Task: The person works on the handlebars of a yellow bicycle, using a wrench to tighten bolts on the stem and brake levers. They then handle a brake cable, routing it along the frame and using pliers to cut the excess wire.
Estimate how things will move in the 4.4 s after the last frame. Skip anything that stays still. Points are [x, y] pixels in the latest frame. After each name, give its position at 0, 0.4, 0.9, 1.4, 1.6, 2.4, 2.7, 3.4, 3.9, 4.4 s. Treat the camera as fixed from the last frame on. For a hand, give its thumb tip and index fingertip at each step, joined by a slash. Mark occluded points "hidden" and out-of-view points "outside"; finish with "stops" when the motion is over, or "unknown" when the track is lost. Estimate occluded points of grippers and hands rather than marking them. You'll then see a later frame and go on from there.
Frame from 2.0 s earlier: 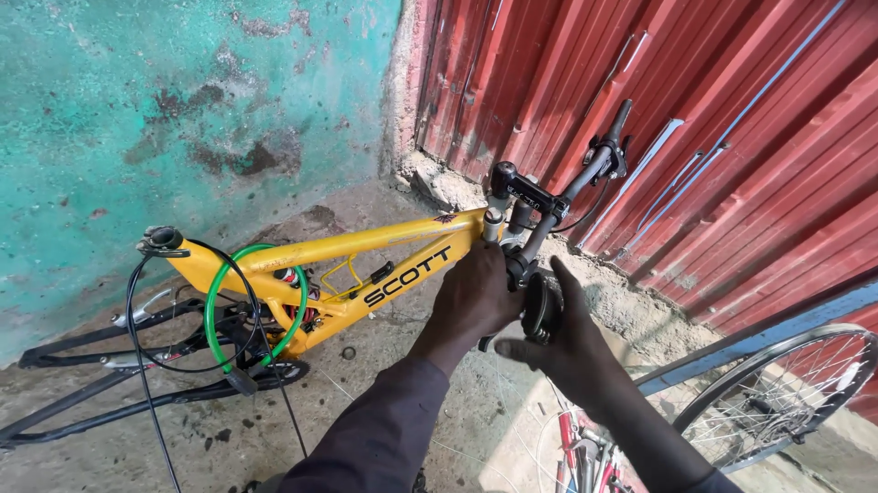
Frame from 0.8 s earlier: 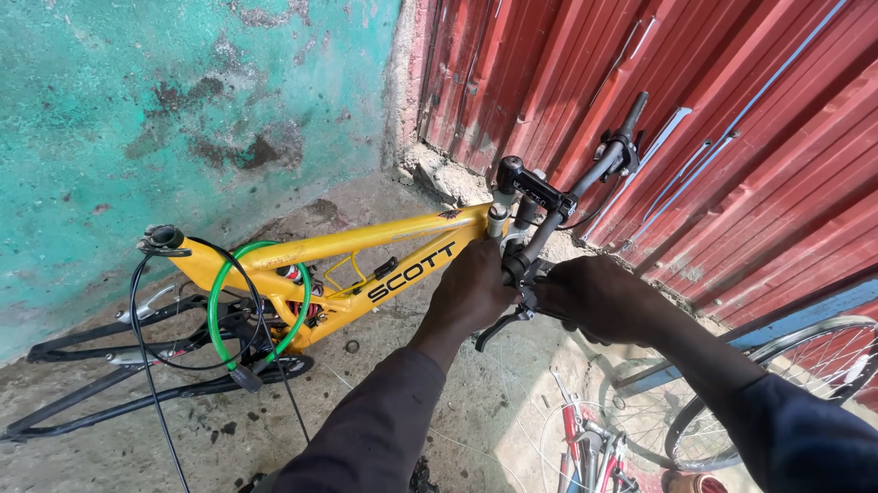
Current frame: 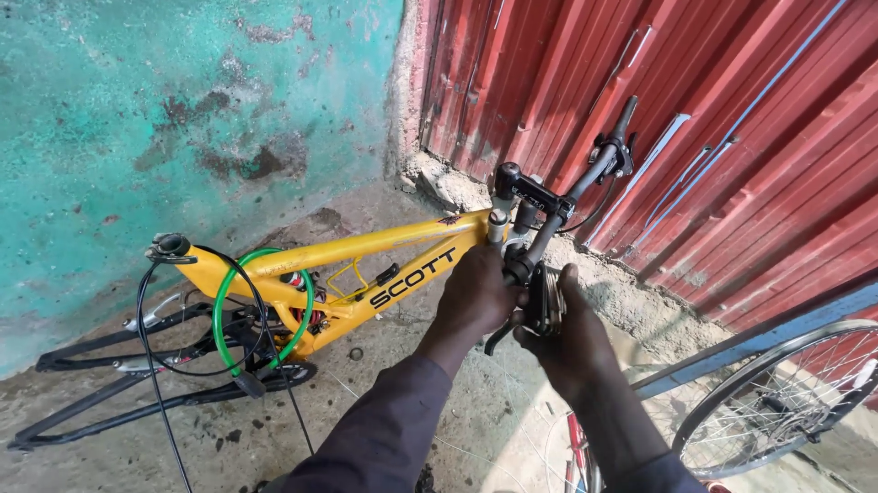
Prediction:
folding hex key multi-tool: [545, 300] [562, 294] [578, 331] [577, 325] [555, 306] [553, 280] [553, 282] [553, 285] [541, 310] [600, 265]
black bicycle handlebar with stem: [560, 211] [560, 208] [564, 203] [569, 208] [569, 209] [561, 206] [563, 206] [563, 205] [560, 209] [579, 207]
black brake lever with shifter: [516, 304] [522, 297] [527, 293] [531, 295] [525, 296] [526, 297] [527, 296] [524, 293] [511, 292] [551, 301]
left hand: [517, 291]/[502, 273] [515, 282]/[497, 263] [514, 285]/[497, 264] [516, 296]/[499, 274] [516, 299]/[500, 273] [511, 295]/[499, 264] [509, 291]/[499, 261] [508, 283]/[497, 269] [519, 287]/[492, 269] [537, 293]/[528, 266]
right hand: [568, 263]/[532, 282] [531, 302]/[546, 305] [586, 305]/[576, 305] [579, 283]/[565, 291] [541, 290]/[540, 308] [540, 288]/[549, 297] [546, 291]/[561, 291] [534, 313]/[547, 295] [537, 282]/[519, 298] [619, 267]/[614, 254]

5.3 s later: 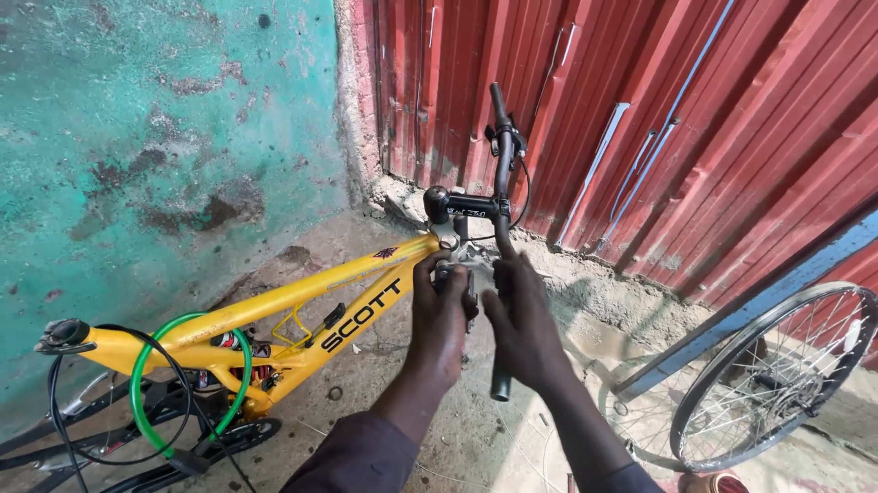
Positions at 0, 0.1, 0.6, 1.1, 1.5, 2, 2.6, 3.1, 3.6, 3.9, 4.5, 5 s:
folding hex key multi-tool: [450, 279] [440, 276] [470, 286] [451, 324] [453, 326] [452, 307] [452, 291] [467, 290] [452, 257] [459, 244] [464, 242] [473, 238]
black brake lever with shifter: [505, 277] [509, 274] [516, 276] [518, 274] [518, 274] [517, 271] [515, 272] [520, 270] [525, 280] stops
left hand: [460, 267]/[443, 253] [446, 261]/[439, 258] [490, 273]/[483, 270] [463, 290]/[472, 308] [467, 295]/[471, 300] [437, 282]/[441, 289] [450, 260]/[446, 269] [461, 258]/[460, 269] [475, 241]/[447, 243] [483, 235]/[454, 226] [487, 224]/[461, 233] [497, 249]/[482, 188]
right hand: [484, 293]/[495, 263] [499, 304]/[516, 275] [493, 303]/[502, 299] [499, 298]/[505, 304] [499, 300]/[503, 303] [502, 290]/[503, 306] [488, 300]/[504, 307] [499, 300]/[507, 296] [510, 313]/[539, 271] [509, 314]/[535, 272] stops

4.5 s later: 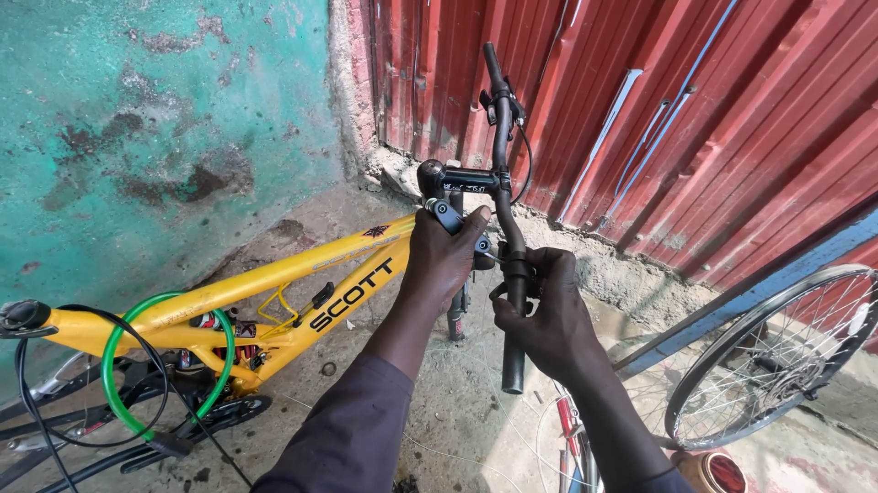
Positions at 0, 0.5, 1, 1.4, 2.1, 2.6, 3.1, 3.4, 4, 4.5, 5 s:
black brake lever with shifter: [521, 271] [522, 272] [526, 269] [533, 273] [539, 283] [534, 277] stops
left hand: [484, 209]/[455, 218] [493, 237]/[479, 168] [469, 233]/[457, 202] [485, 217]/[472, 204] [491, 222]/[479, 212] [466, 231]/[456, 229] [457, 249]/[451, 217] [474, 203]/[435, 211] [454, 213]/[453, 222] [468, 219]/[446, 193] [481, 189]/[456, 197]
right hand: [505, 305]/[531, 261] [506, 304]/[532, 263] [494, 299]/[553, 253] [489, 304]/[551, 260] [502, 297]/[544, 260] [500, 293]/[522, 256] [501, 291]/[524, 259] [500, 293]/[524, 257] [504, 285]/[526, 253] [502, 284]/[525, 253] [501, 273]/[529, 252]

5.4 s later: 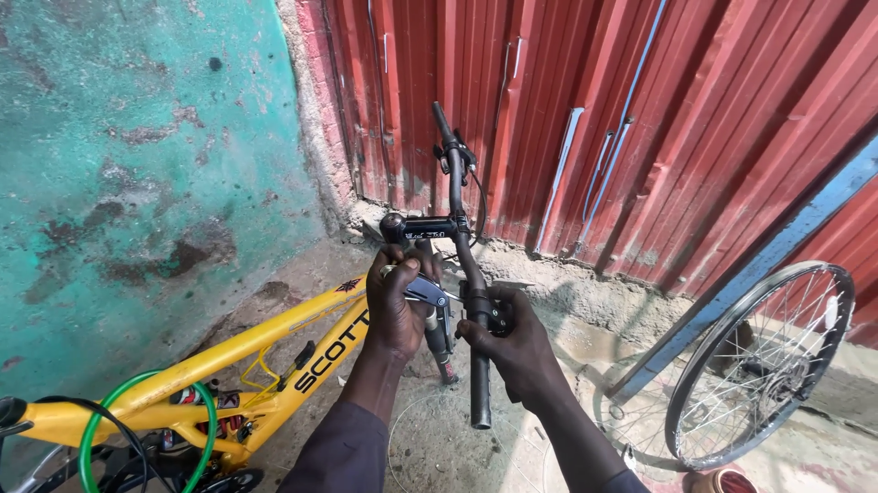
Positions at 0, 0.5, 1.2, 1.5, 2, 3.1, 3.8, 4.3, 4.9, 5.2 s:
folding hex key multi-tool: [423, 289] [419, 287] [422, 294] [430, 292] [435, 289] [447, 263] [449, 254] [459, 261] [464, 243] [461, 245]
left hand: [417, 259]/[400, 257] [418, 247]/[408, 258] [374, 290]/[404, 296] [393, 292]/[415, 285] [416, 254]/[438, 261] [459, 279]/[455, 251] [463, 257]/[442, 251] [471, 260]/[475, 257] [489, 241]/[464, 249] [469, 235]/[466, 250]
right hand: [459, 321]/[489, 294] [459, 318]/[489, 293] [457, 318]/[486, 294] [457, 320]/[487, 295] [462, 345]/[492, 306] [466, 338]/[491, 302] [461, 333]/[487, 301] [463, 333]/[490, 302] [463, 331]/[497, 299] [460, 331]/[505, 303]

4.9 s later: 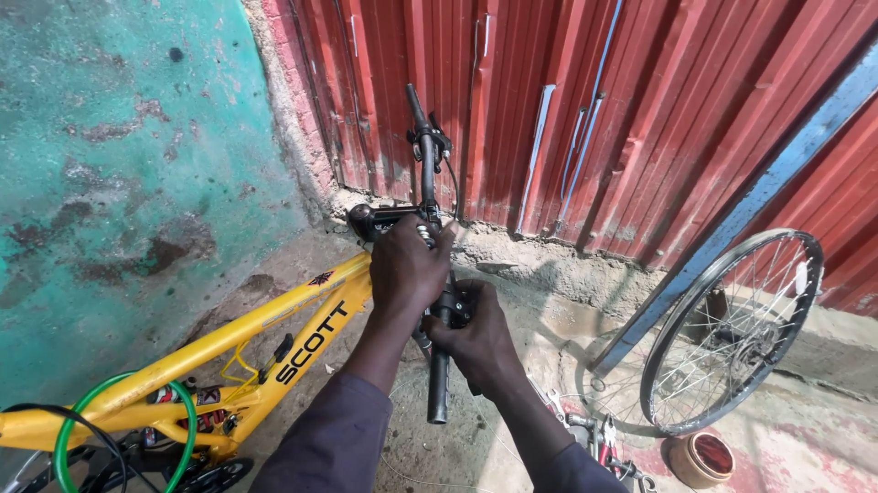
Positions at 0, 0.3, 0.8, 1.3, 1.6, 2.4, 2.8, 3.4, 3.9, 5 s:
folding hex key multi-tool: [427, 236] [421, 239] [418, 264] [401, 295] [343, 207] [405, 401] [405, 386] [399, 378] hidden [436, 421]
black bicycle handlebar with stem: [429, 214] [429, 214] [427, 214] [415, 218] [414, 219] [409, 219] [398, 219] [396, 216] [402, 210] [419, 228]
black brake lever with shifter: [457, 308] [453, 310] [449, 303] [436, 307] [437, 307] [439, 303] [429, 309] [429, 309] [437, 300] [454, 331]
left hand: [451, 233]/[428, 241] [428, 228]/[428, 243] [435, 252]/[439, 263] [419, 285]/[425, 290] [352, 193]/[363, 212] [435, 333]/[432, 336] [428, 315]/[431, 318] [411, 304]/[414, 312] [444, 306]/[457, 328] [474, 323]/[474, 342]
right hand: [428, 323]/[464, 289] [426, 323]/[472, 293] [433, 321]/[476, 297] [434, 312]/[477, 295] [426, 318]/[468, 293] [421, 294]/[473, 294] [528, 271]/[511, 288] [473, 289]/[463, 315] [430, 281]/[458, 316] [512, 286]/[475, 292]

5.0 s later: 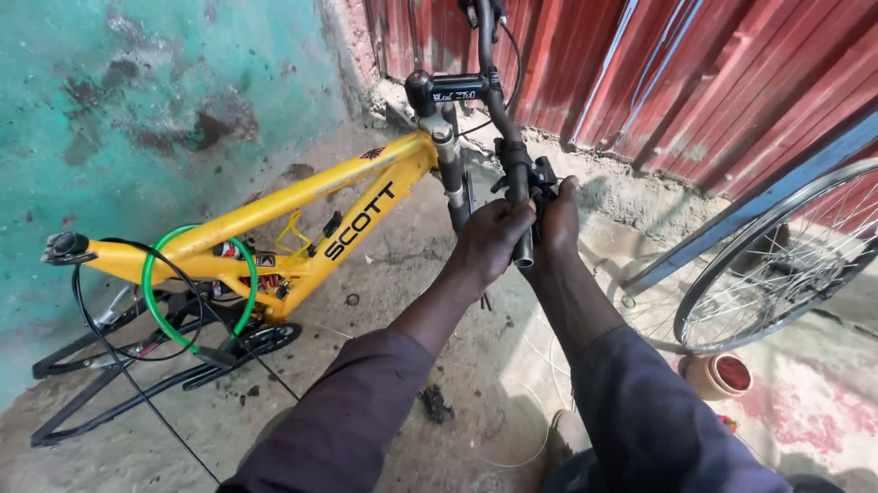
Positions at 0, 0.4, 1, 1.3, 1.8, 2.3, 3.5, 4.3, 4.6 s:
folding hex key multi-tool: [486, 290] [485, 278] [471, 276] [461, 248] [458, 232] [462, 241] [467, 241] [550, 252] [459, 211]
black bicycle handlebar with stem: [491, 86] [489, 71] [484, 59] [478, 47] [482, 43] [479, 51] [484, 48] [499, 62] [486, 79]
black brake lever with shifter: [540, 182] [547, 167] [548, 125] [548, 125] [548, 125] [548, 125] [543, 121] [544, 107] [530, 129]
left hand: [538, 197]/[531, 220] [526, 188]/[520, 218] [518, 185]/[508, 207] [482, 160]/[484, 180] [476, 158]/[480, 173] [480, 168]/[480, 186] [490, 169]/[486, 186] [544, 201]/[550, 227] [479, 201]/[476, 202]
right hand: [577, 167]/[532, 175] [614, 169]/[564, 179] [600, 165]/[572, 181] [526, 188]/[511, 198] [553, 181]/[530, 187] [532, 173]/[516, 174] [571, 156]/[540, 158] [529, 170]/[557, 164] [553, 183]/[566, 160]

